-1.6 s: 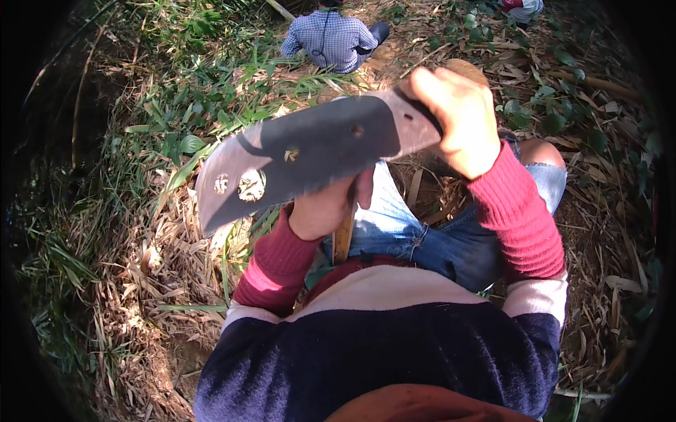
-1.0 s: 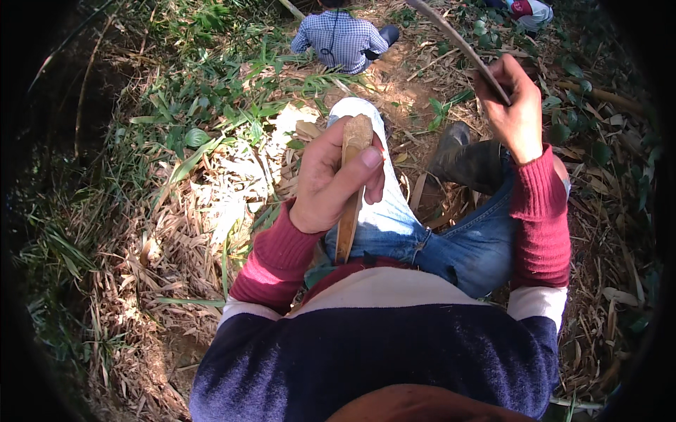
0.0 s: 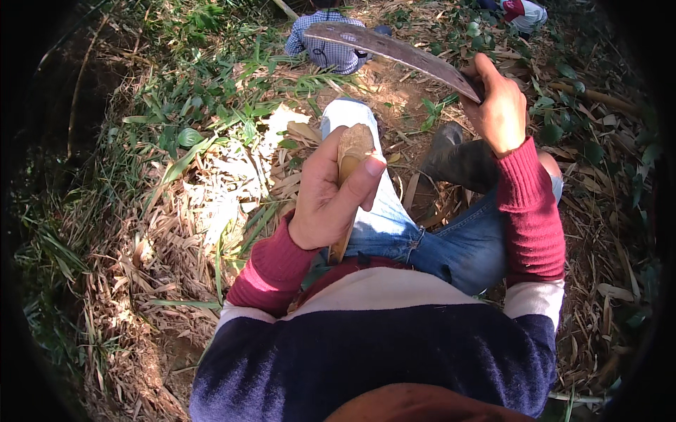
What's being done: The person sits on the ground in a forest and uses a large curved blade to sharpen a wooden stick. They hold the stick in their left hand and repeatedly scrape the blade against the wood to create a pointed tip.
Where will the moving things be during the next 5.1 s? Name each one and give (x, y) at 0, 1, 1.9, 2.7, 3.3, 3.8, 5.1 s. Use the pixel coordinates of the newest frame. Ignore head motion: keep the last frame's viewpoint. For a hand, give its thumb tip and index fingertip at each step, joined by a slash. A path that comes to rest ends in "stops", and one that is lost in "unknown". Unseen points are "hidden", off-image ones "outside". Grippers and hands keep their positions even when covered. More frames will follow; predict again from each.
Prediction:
large curved knife with holes: (417, 60) (340, 168) (338, 179) (496, 57) (492, 61) (486, 64) (307, 180)
tapered bamboo stick: (350, 190) (340, 239) (341, 249) (310, 174) (324, 166) (324, 165) (344, 248)
left hand: (378, 162)/(376, 159) (373, 160)/(371, 147) (390, 164)/(386, 148) (278, 84)/(354, 74) (292, 82)/(360, 67) (293, 82)/(364, 69) (355, 138)/(371, 133)
right hand: (457, 90)/(473, 73) (417, 124)/(413, 100) (423, 141)/(414, 119) (522, 88)/(530, 80) (518, 91)/(525, 84) (514, 91)/(521, 86) (396, 149)/(415, 109)

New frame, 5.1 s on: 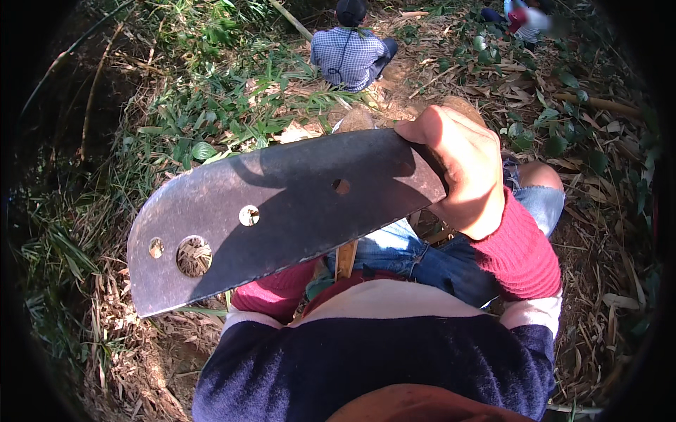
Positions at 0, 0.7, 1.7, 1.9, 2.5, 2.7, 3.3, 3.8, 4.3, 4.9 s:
large curved knife with holes: (312, 195) (419, 66) (342, 130) (432, 66) (326, 208) (331, 208) (462, 64) (454, 62) (295, 184) (439, 54)
tapered bamboo stick: (345, 258) (363, 210) (342, 242) (342, 204) (347, 264) (349, 261) (335, 191) (347, 190) (350, 242) (338, 192)
left hand: (356, 157)/(372, 152) (389, 201)/(409, 198) (348, 173)/(372, 183) (360, 154)/(377, 156) (355, 173)/(369, 171) (338, 174)/(364, 178) (305, 132)/(366, 154) (327, 119)/(365, 131) (346, 157)/(369, 148) (304, 115)/(382, 137)
right hand: (394, 167)/(410, 130) (463, 88)/(468, 78) (435, 107)/(433, 93) (479, 86)/(484, 71) (418, 169)/(435, 136) (423, 147)/(427, 125) (490, 93)/(499, 87) (486, 102)/(493, 92) (396, 152)/(403, 122) (465, 86)/(477, 80)

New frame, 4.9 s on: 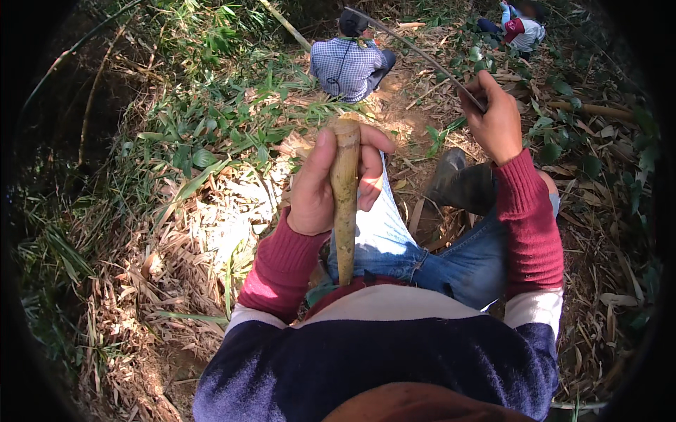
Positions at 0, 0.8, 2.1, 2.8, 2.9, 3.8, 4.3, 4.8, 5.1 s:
large curved knife with holes: (438, 66) (433, 80) (408, 68) (339, 145) (325, 190) (426, 79) (459, 72) (316, 181) (311, 189)
tapered bamboo stick: (344, 198) (358, 198) (371, 226) (365, 224) (352, 261) (353, 218) (365, 213) (354, 245) (352, 250)
left hand: (314, 124)/(386, 146) (344, 129)/(384, 135) (376, 182)/(397, 190) (369, 164)/(386, 151) (353, 161)/(374, 151) (373, 174)/(382, 172) (391, 151)/(392, 154) (320, 159)/(375, 167) (320, 159)/(367, 171)
right hand: (463, 98)/(474, 92) (456, 109)/(467, 104) (454, 100)/(457, 91) (442, 156)/(449, 130) (425, 172)/(438, 139) (468, 102)/(472, 96) (444, 116)/(446, 103) (404, 170)/(423, 147) (389, 173)/(409, 153)

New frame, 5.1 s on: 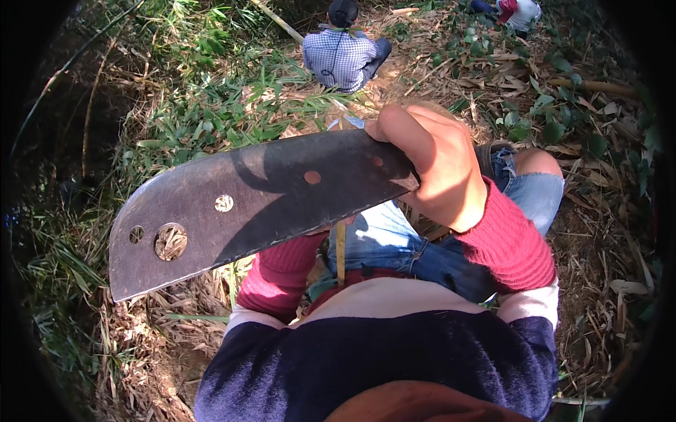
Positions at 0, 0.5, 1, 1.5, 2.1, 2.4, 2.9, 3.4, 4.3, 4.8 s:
large curved knife with holes: (287, 187) (365, 71) (340, 72) (336, 97) (397, 50) (385, 63) (365, 79) (324, 159) (420, 44) (323, 165)
tapered bamboo stick: (341, 245) (335, 206) (340, 203) (354, 212) (337, 201) (343, 197) (347, 199) (341, 216) (344, 200) (344, 222)
left hand: (300, 154)/(352, 162) (329, 136)/(349, 160) (340, 126)/(355, 152) (366, 139)/(373, 156) (347, 123)/(349, 126) (341, 118)/(356, 115) (350, 119)/(353, 118) (353, 145)/(353, 128) (355, 129)/(346, 127) (351, 137)/(360, 136)
right hand: (368, 163)/(388, 140) (402, 109)/(411, 103) (373, 145)/(387, 140) (377, 133)/(388, 124) (388, 110)/(387, 115) (384, 122)/(384, 112) (378, 132)/(381, 113) (399, 137)/(366, 114) (417, 99)/(425, 91) (397, 152)/(374, 120)

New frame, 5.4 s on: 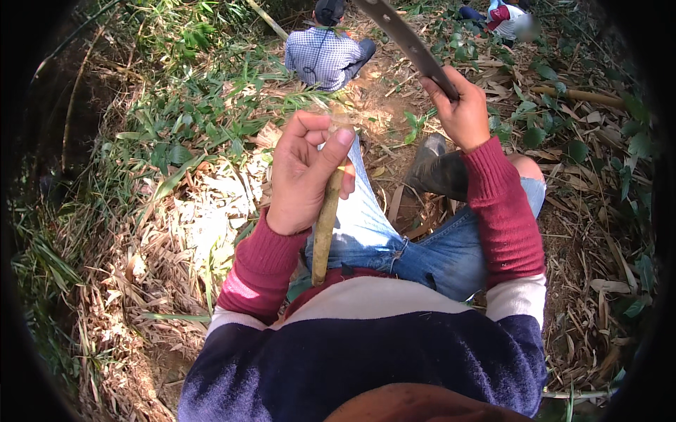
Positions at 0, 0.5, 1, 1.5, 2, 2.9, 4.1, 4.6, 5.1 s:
large curved knife with holes: (414, 51) (418, 49) (416, 52) (436, 107) (434, 102) (424, 71) (418, 64) (427, 75) (428, 131)
left hand: (347, 132)/(340, 127) (356, 132)/(336, 121) (356, 141)/(338, 114) (347, 137)/(340, 118) (354, 146)/(340, 122) (303, 136)/(360, 129) (365, 150)/(345, 123) (315, 134)/(348, 119) (300, 126)/(351, 139)
right hand: (423, 82)/(430, 76) (405, 87)/(410, 92) (405, 90)/(408, 95) (417, 79)/(418, 79) (413, 82)/(415, 90) (407, 90)/(411, 96) (408, 93)/(411, 98) (410, 93)/(413, 99) (411, 90)/(412, 93)

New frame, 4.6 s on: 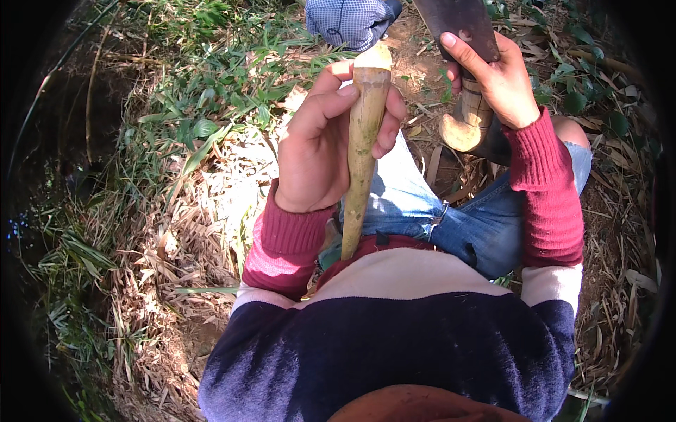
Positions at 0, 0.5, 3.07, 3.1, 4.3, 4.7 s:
large curved knife with holes: (462, 23) (469, 85) (324, 100) (330, 95) (333, 118) outside
tapered bamboo stick: (362, 153) (358, 150) (372, 161) (372, 157) (375, 179) (385, 140)
left hand: (340, 86)/(377, 68) (322, 80)/(383, 90) (353, 81)/(381, 86) (347, 78)/(378, 86) (358, 81)/(392, 101) (375, 82)/(400, 109)
right hand: (445, 42)/(449, 50) (446, 39)/(447, 43) (423, 65)/(411, 46) (426, 61)/(414, 42) (431, 82)/(419, 58) (484, 29)/(485, 18)

